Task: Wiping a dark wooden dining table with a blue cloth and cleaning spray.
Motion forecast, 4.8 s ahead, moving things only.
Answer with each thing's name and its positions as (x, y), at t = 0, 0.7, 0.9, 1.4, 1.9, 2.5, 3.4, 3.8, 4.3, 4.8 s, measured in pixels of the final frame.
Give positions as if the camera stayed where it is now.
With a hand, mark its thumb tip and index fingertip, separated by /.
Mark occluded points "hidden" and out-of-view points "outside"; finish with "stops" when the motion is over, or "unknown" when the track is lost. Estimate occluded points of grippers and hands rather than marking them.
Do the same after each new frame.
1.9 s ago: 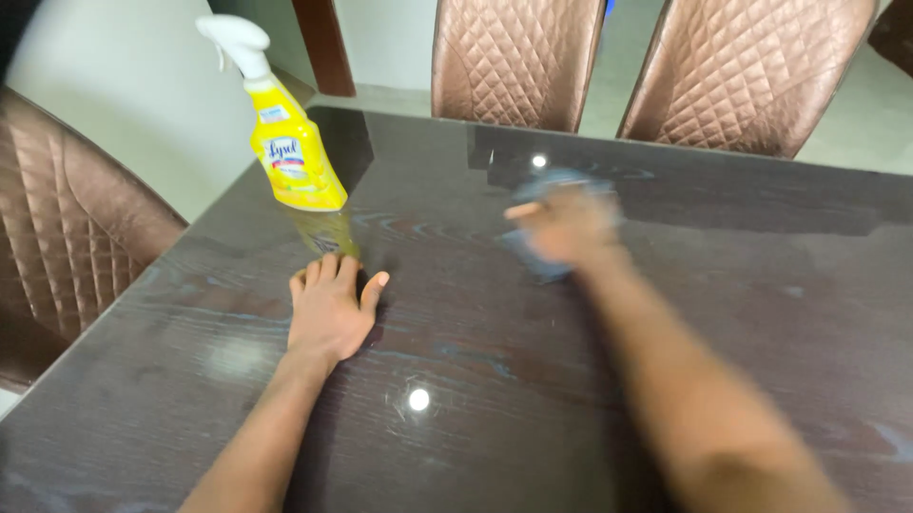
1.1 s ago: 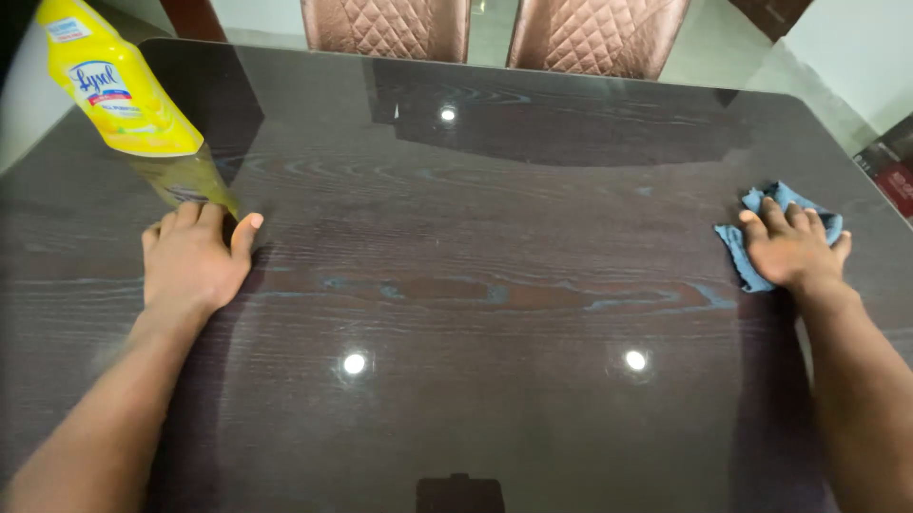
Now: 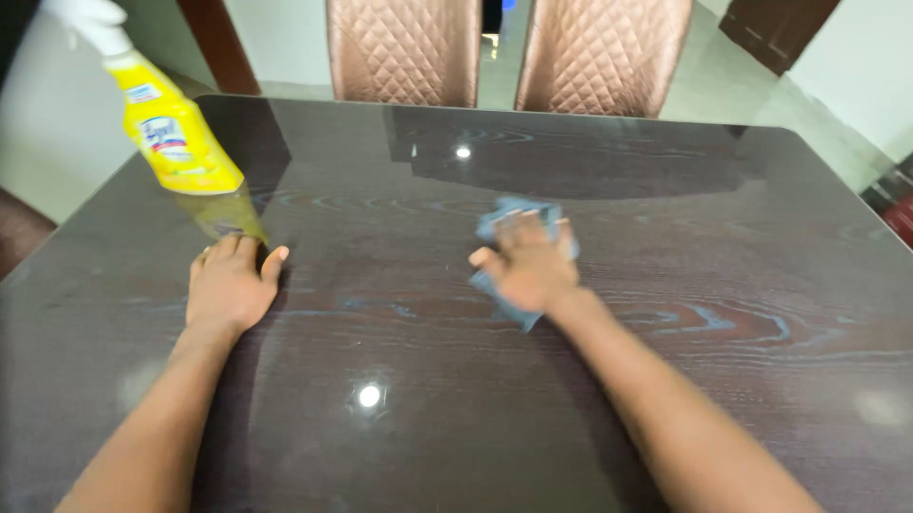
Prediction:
blue cloth: (524, 254) (434, 213) (306, 286) (355, 259) (489, 232) (489, 229) (491, 225) (469, 252) (477, 230) (476, 198)
left hand: (282, 249)/(254, 242) (290, 251)/(263, 244) (269, 246)/(260, 243) (271, 241)/(264, 245) (286, 244)/(262, 241) (288, 247)/(257, 240) (288, 246)/(259, 238) (285, 245)/(255, 239) (229, 237)/(207, 243) (49, 280)/(3, 286)
right hand: (477, 254)/(497, 219) (389, 220)/(410, 187) (271, 301)/(270, 259) (313, 270)/(320, 233) (458, 239)/(457, 203) (464, 231)/(467, 199) (464, 226)/(467, 196) (456, 253)/(443, 224) (452, 232)/(451, 201) (448, 201)/(456, 170)

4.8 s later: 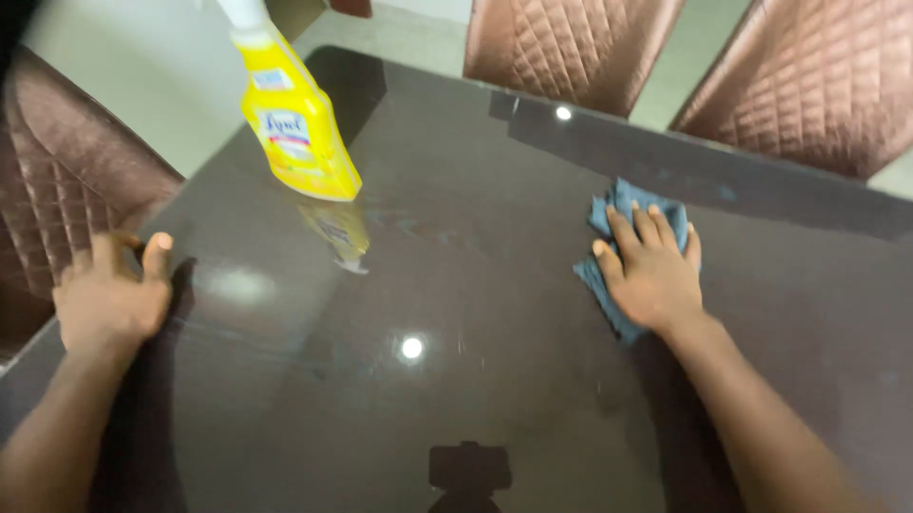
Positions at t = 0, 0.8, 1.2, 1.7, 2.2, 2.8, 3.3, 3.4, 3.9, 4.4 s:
blue cloth: (632, 252) (539, 317) (537, 350) (435, 410) (604, 340) (547, 298) (416, 354) (518, 382) outside (235, 416)
left hand: (165, 245)/(120, 238) (262, 341)/(202, 279) (218, 414)/(214, 308) (170, 450)/(201, 327) (167, 445)/(192, 321) (273, 316)/(277, 241) (262, 326)/(284, 248) (250, 333)/(284, 254) (221, 368)/(287, 256) (196, 372)/(272, 260)
right hand: (599, 248)/(613, 210) (489, 324)/(525, 279) (480, 355)/(527, 312) (379, 431)/(419, 367) (551, 333)/(604, 302) (503, 309)/(531, 265) (357, 375)/(394, 332) (461, 410)/(509, 362) outside/(496, 486) (171, 456)/(237, 391)

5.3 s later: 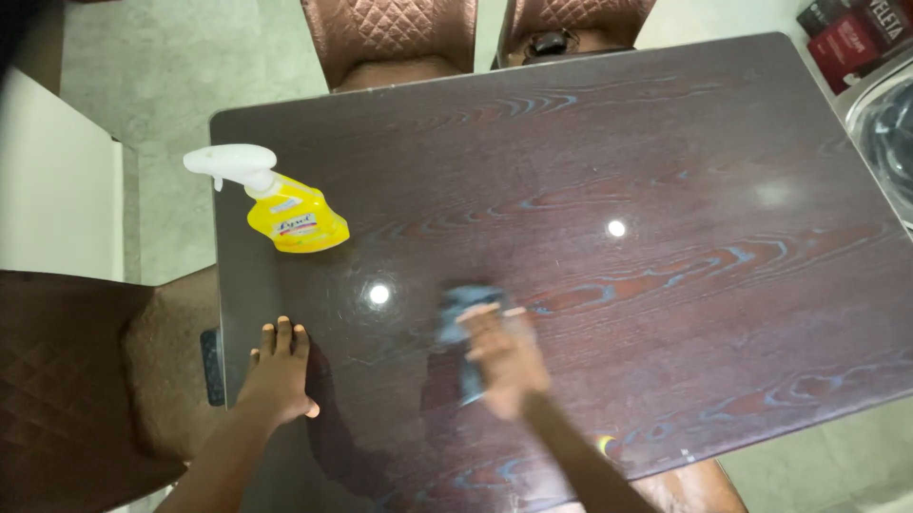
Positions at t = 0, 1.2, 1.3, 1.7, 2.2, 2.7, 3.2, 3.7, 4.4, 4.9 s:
blue cloth: (475, 331) (507, 282) (434, 310) (304, 364) outside (318, 440) (491, 411) (578, 390) (642, 414) (450, 476)
left hand: (312, 415)/(299, 324) (316, 417)/(304, 331) (317, 413)/(302, 331) (236, 415)/(234, 388) (230, 426)/(230, 411) (265, 425)/(264, 406) (293, 436)/(295, 408) (306, 440)/(296, 374) (303, 443)/(296, 379) (294, 446)/(286, 380)
right hand: (489, 367)/(466, 325) (502, 314)/(490, 277) (433, 349)/(417, 311) (312, 405)/(276, 378) outside (329, 481)/(299, 432) (478, 453)/(470, 394) (573, 414)/(571, 374) (629, 431)/(627, 407) (460, 496)/(443, 470)

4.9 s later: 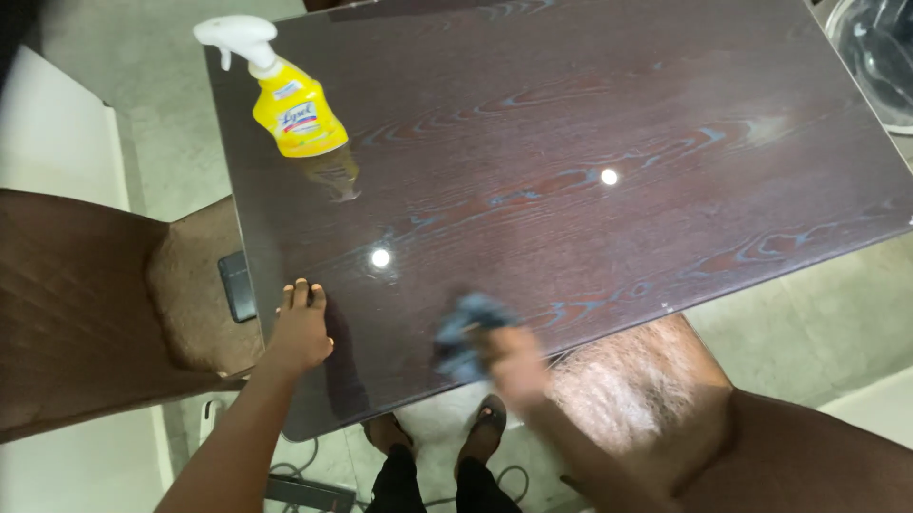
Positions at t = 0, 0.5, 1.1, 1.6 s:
blue cloth: (472, 336) (449, 312) (614, 283) (534, 331)
right hand: (482, 350)/(466, 332) (464, 342)/(457, 319) (603, 304)/(606, 279) (549, 365)/(530, 336)

